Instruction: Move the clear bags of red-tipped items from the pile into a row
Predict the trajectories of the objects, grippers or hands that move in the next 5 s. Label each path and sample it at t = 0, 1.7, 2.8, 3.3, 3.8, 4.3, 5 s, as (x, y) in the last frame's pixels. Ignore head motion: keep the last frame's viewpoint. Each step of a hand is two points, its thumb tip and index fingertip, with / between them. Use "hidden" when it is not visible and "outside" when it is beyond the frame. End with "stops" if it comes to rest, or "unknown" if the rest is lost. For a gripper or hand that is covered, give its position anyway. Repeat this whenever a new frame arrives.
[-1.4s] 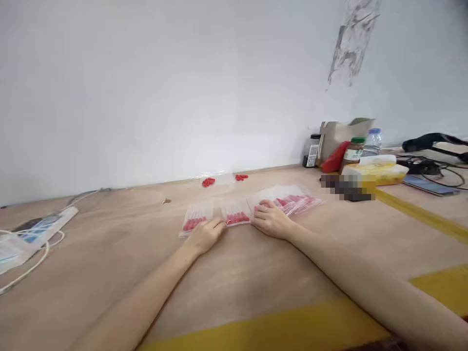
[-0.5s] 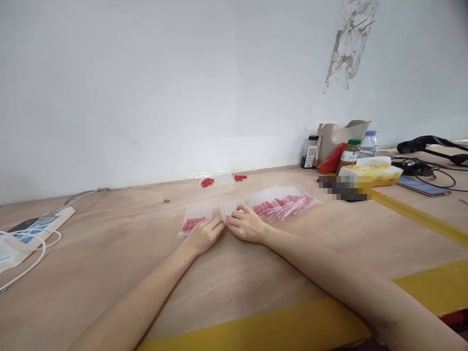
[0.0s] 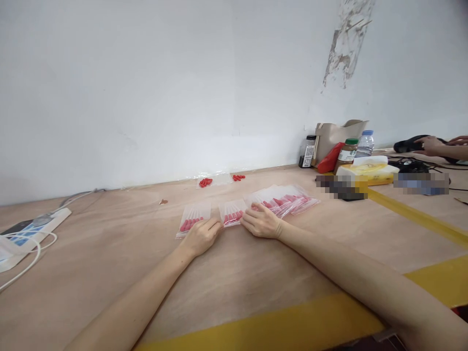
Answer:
clear bag of red-tipped items: (193, 219) (167, 226) stops
clear bag of red-tipped items: (233, 213) (197, 220) (233, 215) (230, 214) (230, 213) (232, 213) (198, 212)
left hand: (221, 228)/(222, 229) (166, 221)/(164, 217) (223, 227)/(225, 228) (224, 228)/(226, 227) (221, 227)/(222, 229) (220, 230)/(218, 234) (199, 214)/(199, 205)
right hand: (245, 221)/(246, 222) (216, 224)/(218, 227) (253, 219)/(257, 223) (232, 224)/(234, 226) (234, 224)/(237, 225) (251, 218)/(252, 221) (254, 225)/(250, 217)

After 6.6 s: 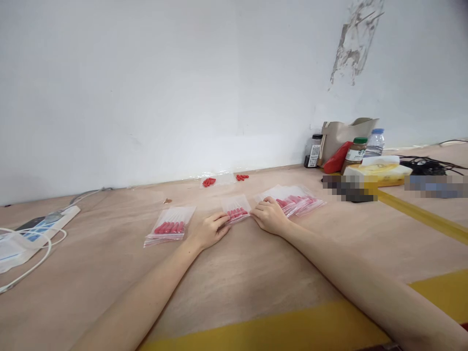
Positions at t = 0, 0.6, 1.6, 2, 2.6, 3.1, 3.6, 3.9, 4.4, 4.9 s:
clear bag of red-tipped items: (236, 209) (236, 210) (236, 211) (231, 214) (208, 215) (197, 221) stops
clear bag of red-tipped items: hidden hidden hidden hidden (294, 201) (257, 206) (244, 209) (241, 211) stops
left hand: (230, 226)/(232, 220) (227, 223)/(228, 224) (224, 225)/(224, 228) (224, 229)/(216, 232) (215, 227)/(216, 225) (243, 233)/(246, 215) (244, 228)/(247, 221) (239, 228)/(242, 218) (235, 226)/(238, 223) (234, 226)/(236, 225)
right hand: (252, 213)/(253, 217) (243, 222)/(243, 220) (248, 217)/(246, 219) (249, 217)/(253, 219) (281, 195)/(289, 195) (260, 205)/(265, 207) (268, 209)/(265, 208) (261, 217)/(257, 216) (255, 221)/(255, 214) (252, 226)/(249, 215)

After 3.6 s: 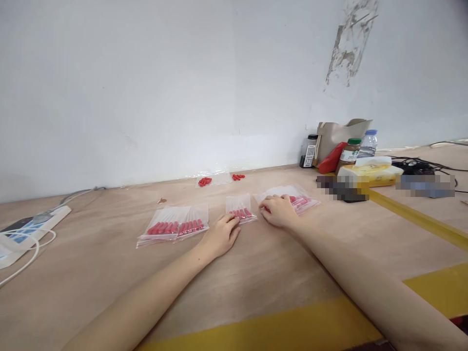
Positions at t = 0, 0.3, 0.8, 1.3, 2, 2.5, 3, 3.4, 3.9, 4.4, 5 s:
clear bag of red-tipped items: (240, 209) (236, 211) (237, 212) (236, 213) (233, 212) (233, 212) (229, 215) (217, 203) (197, 221) (193, 222) (193, 222)
clear bag of red-tipped items: hidden hidden hidden hidden hidden hidden hidden (274, 202) (266, 202) (245, 210) (244, 209)
left hand: (240, 228)/(243, 221) (234, 228)/(237, 218) (230, 226)/(234, 222) (229, 226)/(231, 225) (227, 225)/(228, 226) (225, 224)/(223, 228) (226, 226)/(234, 216) (202, 213)/(219, 206) (194, 238)/(202, 220) (243, 231)/(245, 213) (242, 227)/(244, 223)
right hand: (264, 209)/(261, 208) (257, 217)/(252, 216) (250, 221)/(251, 214) (247, 226)/(245, 215) (234, 222)/(236, 226) (249, 216)/(247, 220) (250, 219)/(248, 223) (267, 205)/(273, 203) (260, 215)/(263, 211) (248, 211)/(248, 199) (260, 218)/(258, 219)

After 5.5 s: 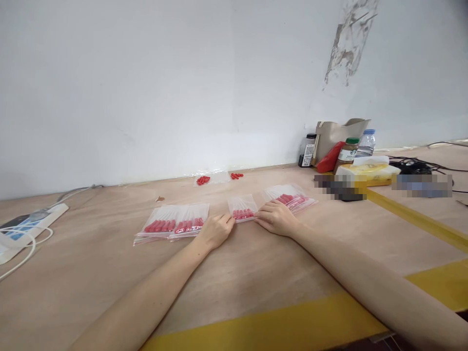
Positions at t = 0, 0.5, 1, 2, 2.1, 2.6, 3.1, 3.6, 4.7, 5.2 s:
clear bag of red-tipped items: (243, 209) (239, 208) (240, 208) (220, 197) (209, 202) (203, 216) stops
clear bag of red-tipped items: hidden hidden hidden (279, 199) (278, 200) (249, 209) (248, 207) (249, 208) (247, 209) (245, 210)
left hand: (232, 221)/(230, 225) (233, 222)/(230, 225) (230, 223)/(226, 229) (215, 209)/(225, 200) (206, 214)/(216, 205) (219, 233)/(223, 218) (251, 225)/(255, 219) (240, 222)/(240, 224) (240, 222)/(237, 227) (237, 224)/(232, 229)
right hand: (256, 220)/(254, 218) (239, 220)/(242, 223) (254, 216)/(254, 221) (290, 212)/(277, 202) (290, 212)/(275, 203) (257, 222)/(241, 216) (265, 216)/(261, 217) (266, 214)/(264, 216) (253, 221)/(252, 222) (263, 218)/(268, 218)

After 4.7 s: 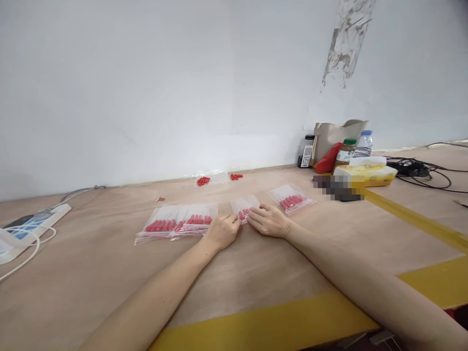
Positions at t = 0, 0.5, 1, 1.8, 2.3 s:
clear bag of red-tipped items: (162, 221) (162, 221) (162, 221) (142, 222) (142, 223)
clear bag of red-tipped items: (201, 216) (201, 216) (201, 216) (173, 222) (167, 223)
clear bag of red-tipped items: (246, 210) (243, 210) (247, 212) (203, 219) (202, 221)
clear bag of red-tipped items: (290, 199) (290, 199) (284, 199) (247, 210) (251, 210)
left hand: (240, 222)/(236, 228) (236, 224)/(232, 229) (250, 215)/(248, 206) (203, 220)/(205, 211) (251, 231)/(255, 221)
right hand: (252, 221)/(251, 222) (261, 218)/(266, 218) (288, 194)/(292, 193) (246, 222)/(247, 207) (267, 223)/(257, 210)

